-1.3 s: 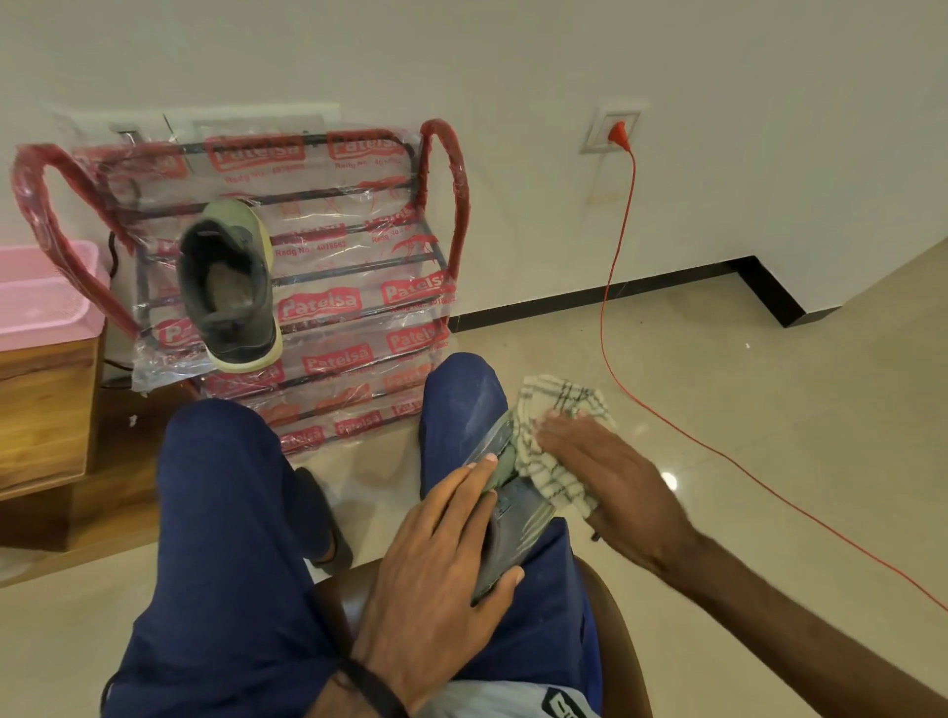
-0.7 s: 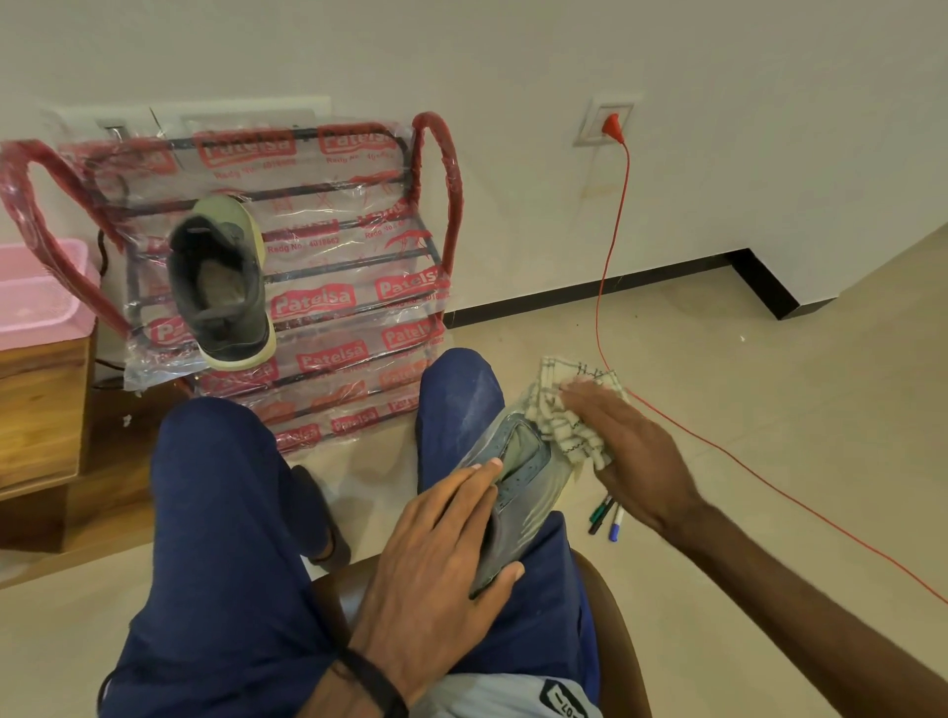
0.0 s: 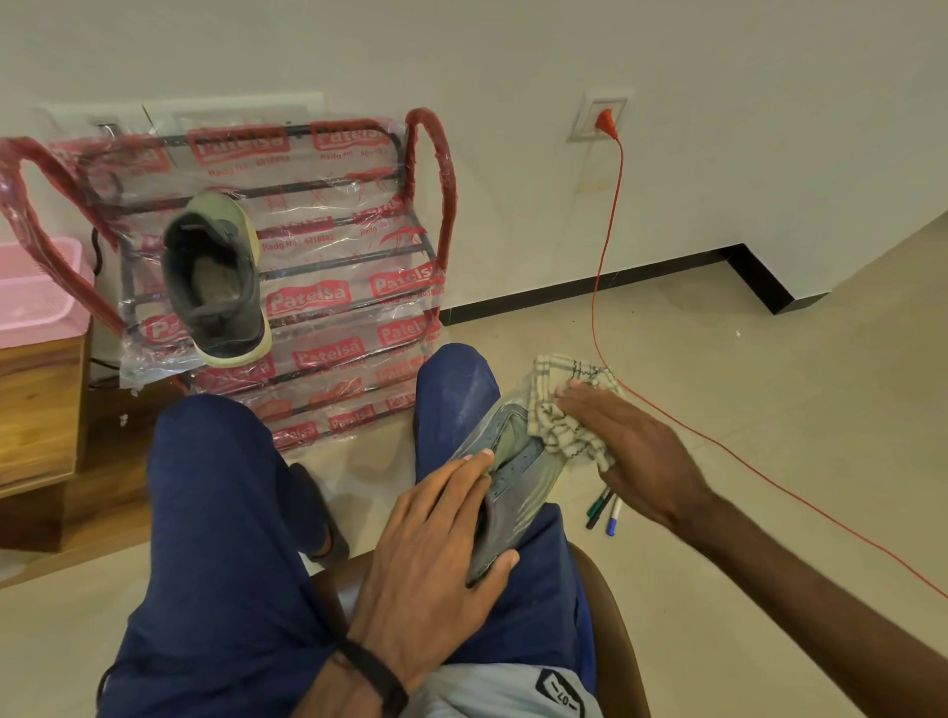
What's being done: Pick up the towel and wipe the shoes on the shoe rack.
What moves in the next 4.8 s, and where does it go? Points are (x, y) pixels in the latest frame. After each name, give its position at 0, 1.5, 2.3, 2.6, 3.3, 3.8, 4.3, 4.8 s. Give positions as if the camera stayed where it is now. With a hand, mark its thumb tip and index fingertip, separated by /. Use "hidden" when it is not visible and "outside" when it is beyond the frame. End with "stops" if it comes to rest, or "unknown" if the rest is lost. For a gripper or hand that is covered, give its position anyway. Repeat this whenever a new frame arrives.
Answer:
cream checked towel: (569, 406) (551, 390) (528, 403) (545, 390) (496, 430) (523, 419) (553, 399) (572, 410)
left hand: (512, 562)/(485, 482) (512, 564)/(487, 485) (515, 569)/(495, 486) (513, 572)/(495, 489) (508, 576)/(489, 500) (511, 572)/(495, 493) (516, 575)/(504, 496) (519, 584)/(505, 499)
right hand: (580, 468)/(558, 407) (550, 430)/(551, 370) (537, 445)/(516, 394) (552, 412)/(534, 367) (511, 478)/(479, 429) (550, 457)/(526, 399) (559, 421)/(551, 370) (586, 473)/(564, 410)

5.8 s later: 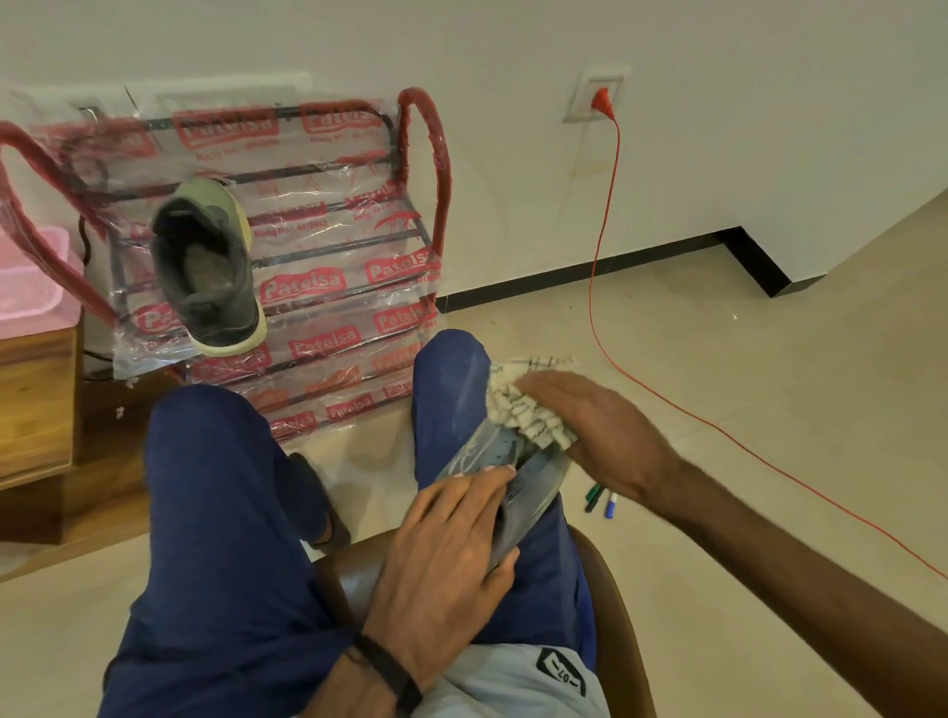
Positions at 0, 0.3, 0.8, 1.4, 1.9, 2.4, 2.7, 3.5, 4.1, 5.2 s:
cream checked towel: (527, 400) (511, 414) (544, 395) (546, 381) (529, 396) (517, 406) (515, 407) (529, 410) (539, 388) (550, 429)
left hand: (516, 562)/(509, 493) (513, 567)/(507, 490) (513, 552)/(500, 480) (512, 550)/(496, 484) (509, 553)/(492, 485) (508, 553)/(491, 484) (510, 553)/(491, 483) (505, 551)/(486, 485) (510, 553)/(493, 482) (501, 547)/(480, 482)
right hand: (554, 431)/(534, 372) (528, 453)/(500, 403) (562, 435)/(545, 381) (547, 436)/(533, 378) (539, 454)/(521, 390) (538, 454)/(516, 390) (531, 464)/(508, 400) (541, 466)/(524, 406) (548, 425)/(537, 369) (556, 463)/(557, 410)

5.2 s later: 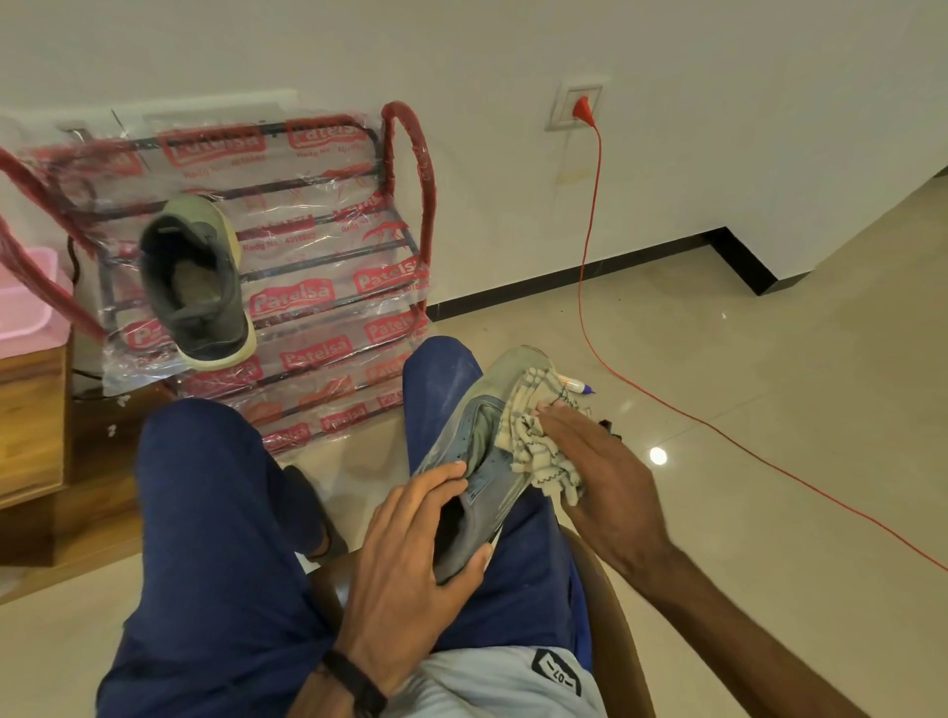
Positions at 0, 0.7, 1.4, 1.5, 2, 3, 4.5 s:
cream checked towel: (539, 431) (509, 396) (546, 381) (560, 372) (545, 381) (572, 397) (549, 392)
grey sneaker with cream sole: (483, 462) (493, 465) (501, 457) (507, 458) (473, 443) (488, 453) (479, 454)
left hand: (492, 549)/(470, 485) (516, 567)/(502, 493) (501, 563)/(500, 488) (498, 557)/(506, 490) (467, 513)/(484, 451) (488, 532)/(520, 506) (486, 523)/(517, 495)
right hand: (546, 464)/(545, 412) (518, 424)/(499, 387) (553, 394)/(544, 355) (563, 387)/(556, 348) (546, 421)/(536, 367) (576, 439)/(557, 391) (565, 419)/(546, 375)

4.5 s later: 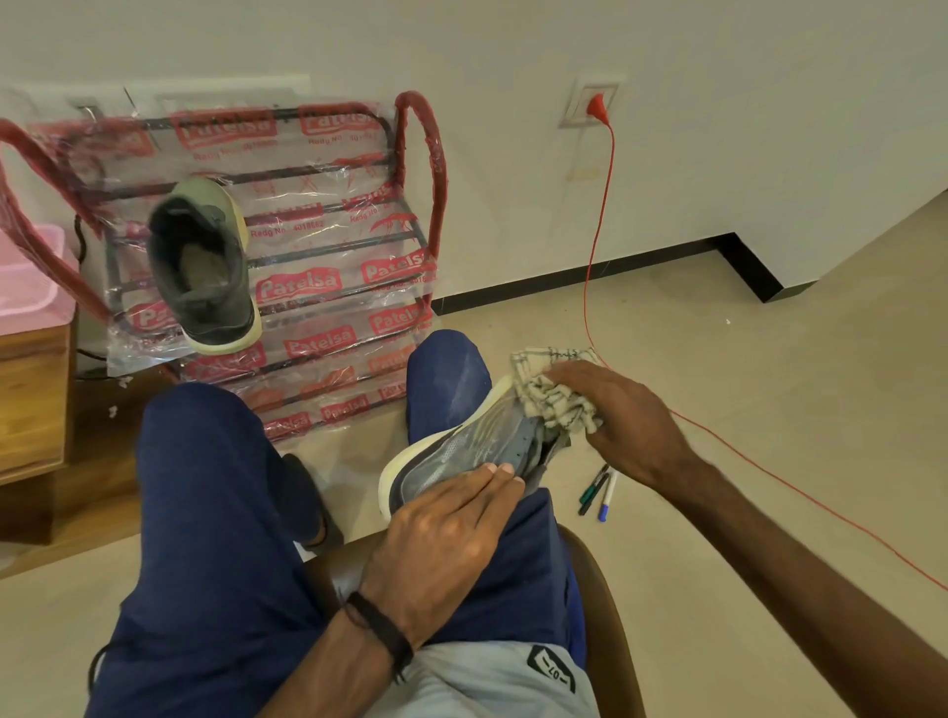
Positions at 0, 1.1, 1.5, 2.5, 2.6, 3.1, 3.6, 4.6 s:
cream checked towel: (554, 389) (569, 392) (567, 386) (563, 384) (559, 397) (635, 374) (545, 392) (574, 414)
grey sneaker with cream sole: (483, 449) (485, 449) (486, 445) (479, 446) (474, 440) (484, 435) (485, 437) (495, 464)
left hand: (488, 518)/(520, 490) (492, 528)/(522, 507) (494, 528)/(524, 505) (491, 518)/(521, 496) (487, 504)/(517, 483) (482, 529)/(506, 490) (471, 494)/(446, 452) (456, 498)/(440, 466)
right hand: (569, 417)/(552, 372) (580, 438)/(560, 385) (571, 428)/(555, 378) (565, 409)/(569, 368) (561, 427)/(557, 388) (625, 404)/(619, 356) (562, 424)/(544, 375) (591, 464)/(567, 406)

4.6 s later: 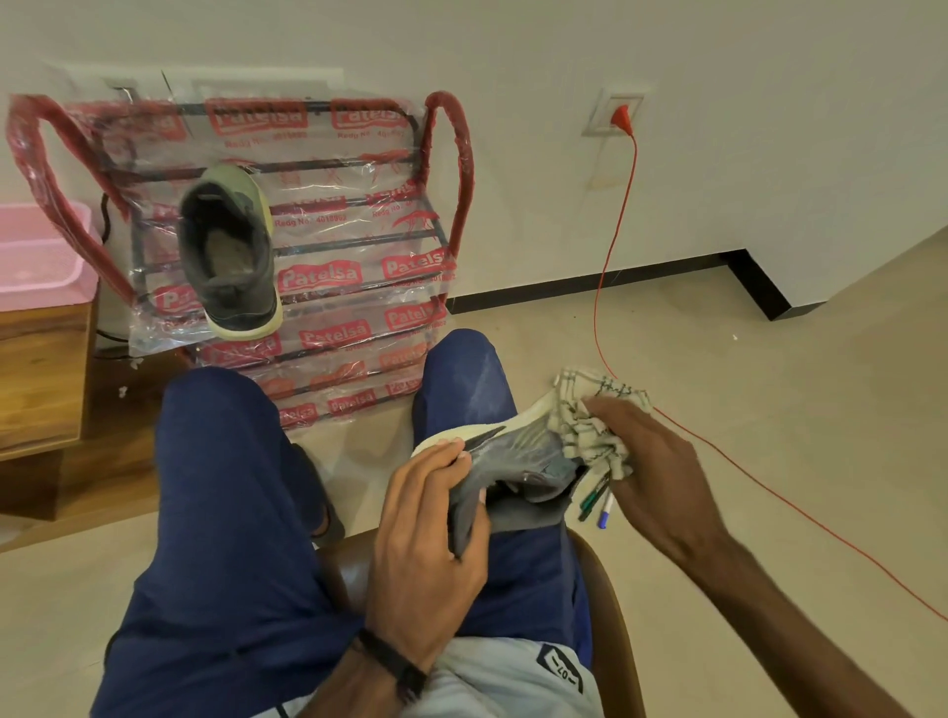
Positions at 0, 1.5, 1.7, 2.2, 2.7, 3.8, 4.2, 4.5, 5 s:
cream checked towel: (592, 419) (604, 430) (546, 459) (591, 436) (625, 429) (629, 462) (618, 470) (523, 479) (512, 486)
grey sneaker with cream sole: (515, 463) (522, 470) (531, 460) (523, 465) (526, 469) (540, 478) (532, 482) (545, 476) (546, 472)
left hand: (475, 495)/(461, 463) (456, 495)/(449, 468) (450, 488)/(446, 463) (458, 492)/(453, 467) (453, 497)/(450, 471) (471, 489)/(474, 458) (458, 493)/(466, 461) (448, 493)/(458, 458) (440, 488)/(447, 455)
right hand: (607, 470)/(586, 411) (614, 464)/(604, 418) (543, 501)/(525, 442) (591, 477)/(571, 426) (630, 477)/(615, 423) (640, 502)/(630, 449) (631, 512)/(614, 455) (533, 535)/(512, 466) (520, 540)/(498, 469)

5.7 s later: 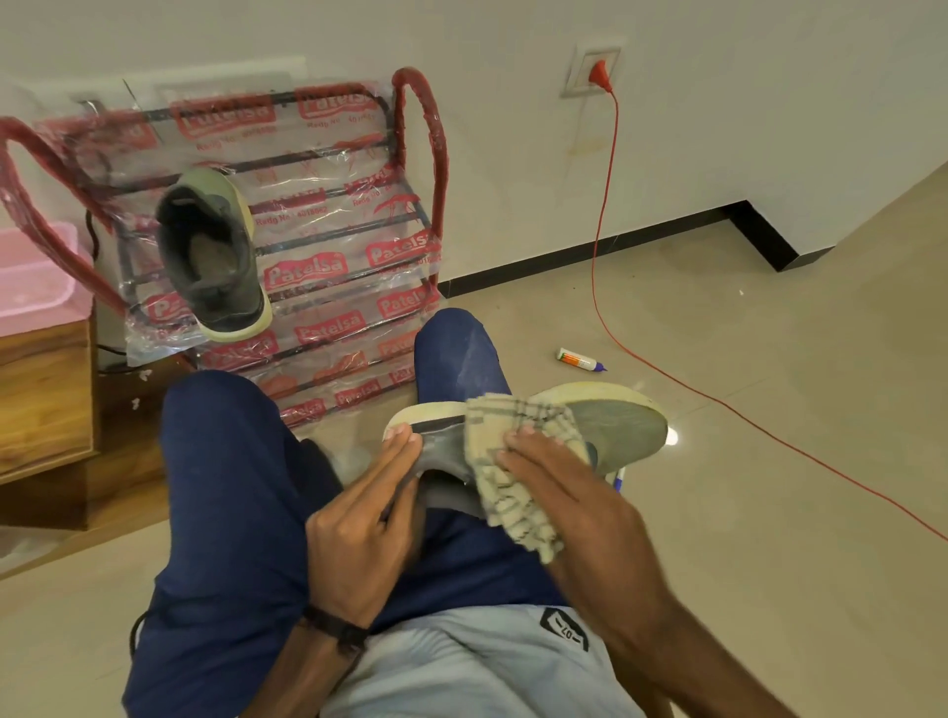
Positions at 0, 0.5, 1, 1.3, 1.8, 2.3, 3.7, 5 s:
cream checked towel: (521, 465) (494, 452) (517, 455) (641, 436) (515, 460) (554, 456) (552, 420) (560, 429)
grey sneaker with cream sole: (527, 444) (530, 435) (538, 445) (528, 453) (530, 444) (535, 449) (497, 439) (508, 437)
left hand: (407, 473)/(409, 438) (408, 465)/(404, 432) (429, 472)/(429, 440) (439, 474)/(439, 443) (419, 476)/(415, 444) (452, 462)/(448, 433) (457, 436)/(454, 437) (473, 421)/(475, 440)
right hand: (557, 521)/(523, 455) (505, 508)/(476, 444) (522, 507)/(495, 446) (645, 483)/(633, 423) (550, 515)/(514, 448) (544, 509)/(528, 444) (560, 470)/(547, 401) (552, 478)/(549, 414)

